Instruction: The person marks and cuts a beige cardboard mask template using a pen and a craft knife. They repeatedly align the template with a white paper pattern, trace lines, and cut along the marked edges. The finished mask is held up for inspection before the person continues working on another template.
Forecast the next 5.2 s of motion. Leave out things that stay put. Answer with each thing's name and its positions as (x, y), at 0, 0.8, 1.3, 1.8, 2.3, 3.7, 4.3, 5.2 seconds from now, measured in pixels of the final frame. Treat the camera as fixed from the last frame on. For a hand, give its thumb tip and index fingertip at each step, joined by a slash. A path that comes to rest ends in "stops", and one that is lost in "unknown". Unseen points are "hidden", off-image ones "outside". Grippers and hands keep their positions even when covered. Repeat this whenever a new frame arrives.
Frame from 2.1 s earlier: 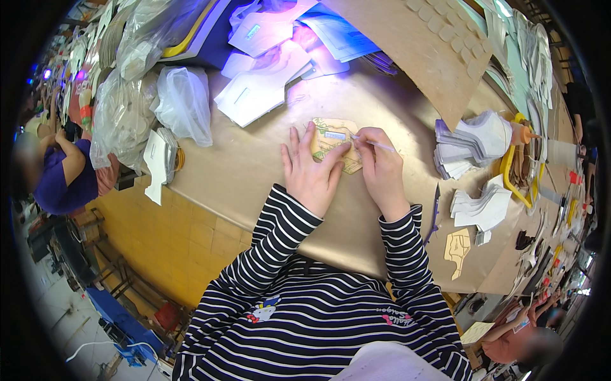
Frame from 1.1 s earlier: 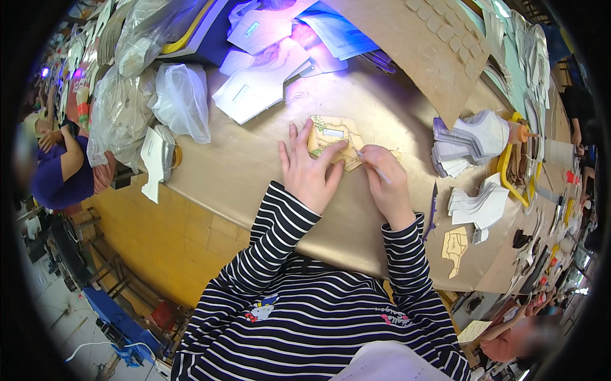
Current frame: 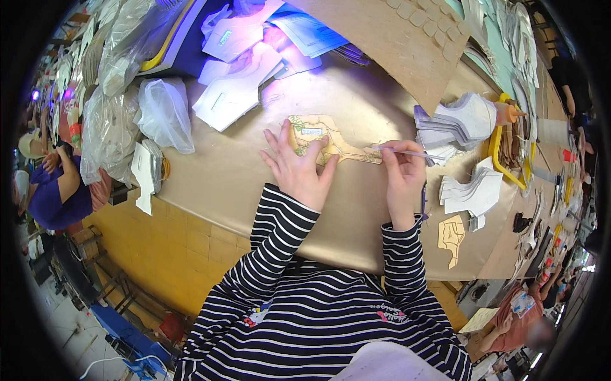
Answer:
thin clear pen: (409, 152) (391, 170) (385, 169) (386, 168) (386, 168) (396, 158) (386, 167) (395, 168)
left hand: (333, 158)/(322, 141) (331, 157)/(331, 134) (332, 163)/(331, 136) (333, 161)/(331, 135) (334, 161)/(331, 134) (336, 160)/(333, 135) (349, 157)/(331, 134) unknown
right hand: (382, 151)/(385, 148) (380, 162)/(382, 151) (373, 164)/(379, 154) (372, 165)/(379, 154) (375, 163)/(380, 153) (377, 156)/(377, 154) (372, 162)/(373, 155) (381, 163)/(381, 159)

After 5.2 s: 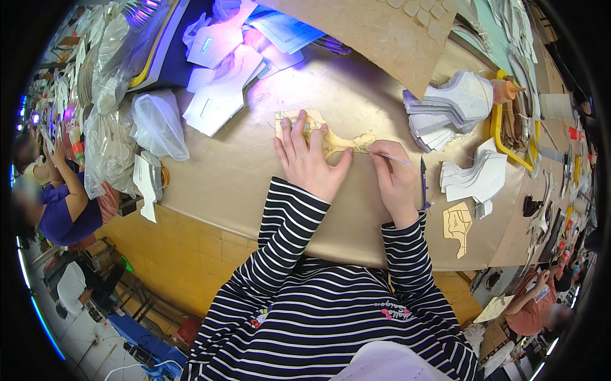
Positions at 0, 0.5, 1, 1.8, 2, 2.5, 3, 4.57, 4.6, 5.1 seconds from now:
beige cardboard template with green print: (325, 136) (323, 134) (358, 98) (349, 97) (350, 98) (336, 110) (334, 110) (294, 145) (294, 147) (349, 155)
thin clear pen: (390, 157) (401, 173) (390, 174) (377, 169) (384, 162) (383, 166) (382, 163) (378, 177) stops
purple craft knife: (424, 184) (424, 184) (424, 184) (424, 184) (424, 184) (424, 184) (424, 184) (423, 194) (424, 198) (364, 260)
white paper pattern piece: hidden hidden (321, 134) (199, 37) (205, 38) (222, 34) (205, 46) (206, 53) stops
right hand: (376, 153)/(375, 149) (387, 153)/(386, 140) (384, 146)/(395, 135) (381, 141)/(387, 128) (381, 140)/(386, 128) (375, 146)/(379, 133) (374, 144)/(377, 131) (419, 178)/(423, 166) (418, 181)/(421, 168) (368, 219)/(353, 204)

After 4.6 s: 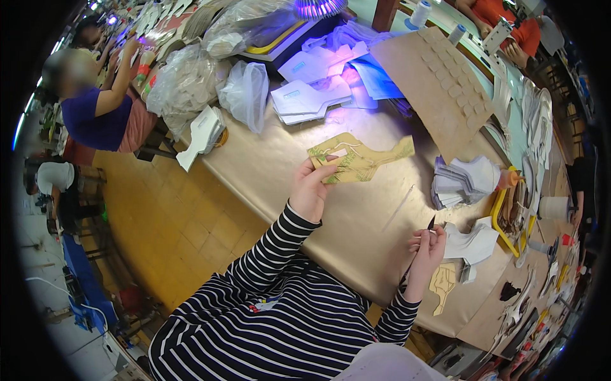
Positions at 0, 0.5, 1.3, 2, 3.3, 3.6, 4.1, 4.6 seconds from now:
beige cardboard template with green print: (351, 159) (389, 178) (356, 216) (359, 215) (357, 212) (355, 210) stops
purple craft knife: (427, 238) (396, 244) (397, 245) (384, 247) (383, 244) (383, 246) (389, 248) (380, 245)
left hand: (332, 162)/(334, 153) (365, 197)/(370, 176) (353, 198)/(360, 188) (355, 217)/(355, 217) (352, 208)/(354, 213) (347, 206)/(345, 220) (346, 207)/(344, 222) (347, 206)/(350, 214)
right hand: (423, 229)/(428, 222) (386, 230)/(377, 218) (380, 224)/(368, 219) (358, 230)/(348, 228) (358, 216)/(348, 219) (355, 218)/(341, 226) (355, 216)/(343, 228) (359, 215)/(343, 223)

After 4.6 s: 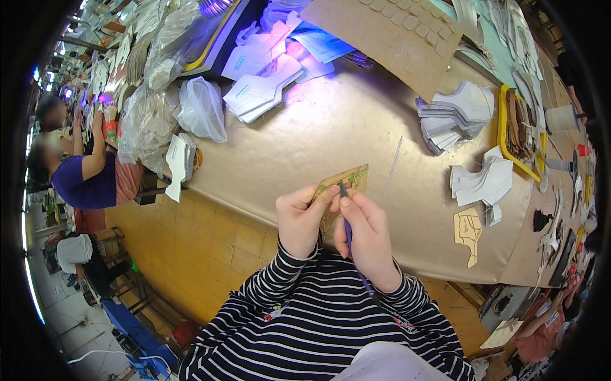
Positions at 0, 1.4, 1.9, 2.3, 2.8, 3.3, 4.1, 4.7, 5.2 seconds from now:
beige cardboard template with green print: (340, 187) (337, 185) (338, 182) (337, 185) (337, 182) (338, 178) (341, 179) (320, 185) (331, 202)
purple craft knife: (350, 238) (351, 232) (348, 238) (359, 239) (355, 240) (346, 241) (345, 240) (361, 232) (422, 195)
left hand: (332, 189)/(339, 196) (328, 188)/(333, 199) (328, 190)/(333, 191) (330, 186)/(337, 192) (329, 188)/(335, 193) (327, 188)/(327, 177) (327, 188)/(327, 179) (308, 177)/(315, 168) (324, 180)/(337, 176)
right hand: (346, 195)/(332, 209) (343, 192)/(330, 210) (342, 192)/(330, 206) (346, 190)/(334, 209) (342, 191)/(331, 210) (343, 189)/(330, 207) (343, 189)/(331, 209) (372, 189)/(353, 205) (418, 171)/(424, 157)

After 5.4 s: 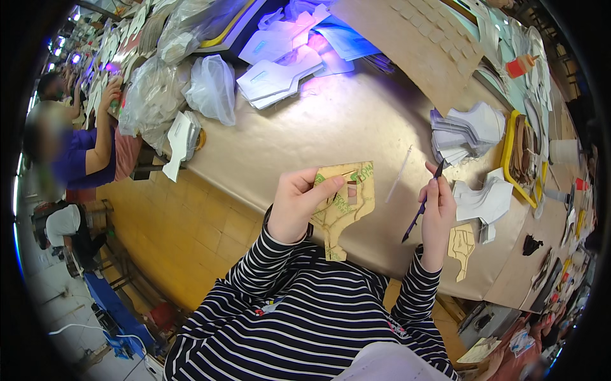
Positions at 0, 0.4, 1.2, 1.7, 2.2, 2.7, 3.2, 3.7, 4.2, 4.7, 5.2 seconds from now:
beige cardboard template with green print: (341, 201) (338, 201) (342, 184) (346, 185) (346, 196) stops
purple craft knife: (423, 204) (441, 190) (438, 205) (390, 193) (369, 185) (354, 191) (345, 182) stops
left hand: (337, 179)/(350, 177) (334, 177)/(342, 161) (344, 172)/(344, 152) (341, 186)/(351, 173) (340, 186)/(341, 167) (334, 192)/(333, 183) stops
right hand: (431, 180)/(428, 167) (464, 193)/(468, 180) (463, 195)/(463, 180) (386, 189)/(384, 175) (363, 188)/(365, 180) (351, 198)/(352, 191) (351, 197)/(352, 189) (353, 195)/(353, 187) stops

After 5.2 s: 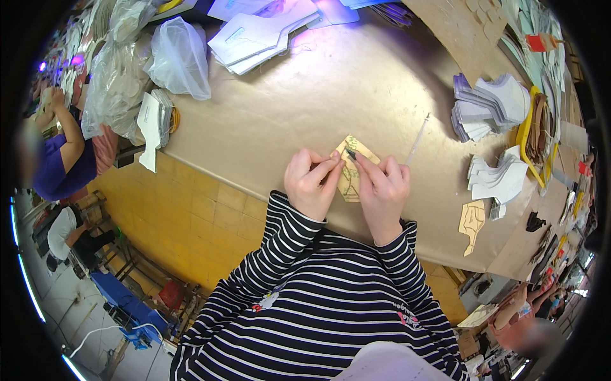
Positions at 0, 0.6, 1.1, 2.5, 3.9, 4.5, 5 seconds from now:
purple craft knife: (356, 159) (355, 160) (357, 159) (424, 184) stops
left hand: (339, 162)/(337, 158) (340, 161)/(337, 157) (339, 160)/(337, 156) (334, 156)/(339, 148) (336, 149)/(338, 141) (330, 155)/(332, 149) (322, 160)/(326, 156)
right hand: (360, 166)/(359, 156) (360, 167)/(358, 156) (361, 164)/(359, 153) (341, 188)/(349, 158) (374, 204)/(378, 184) (356, 213)/(362, 187) (356, 212)/(361, 187)

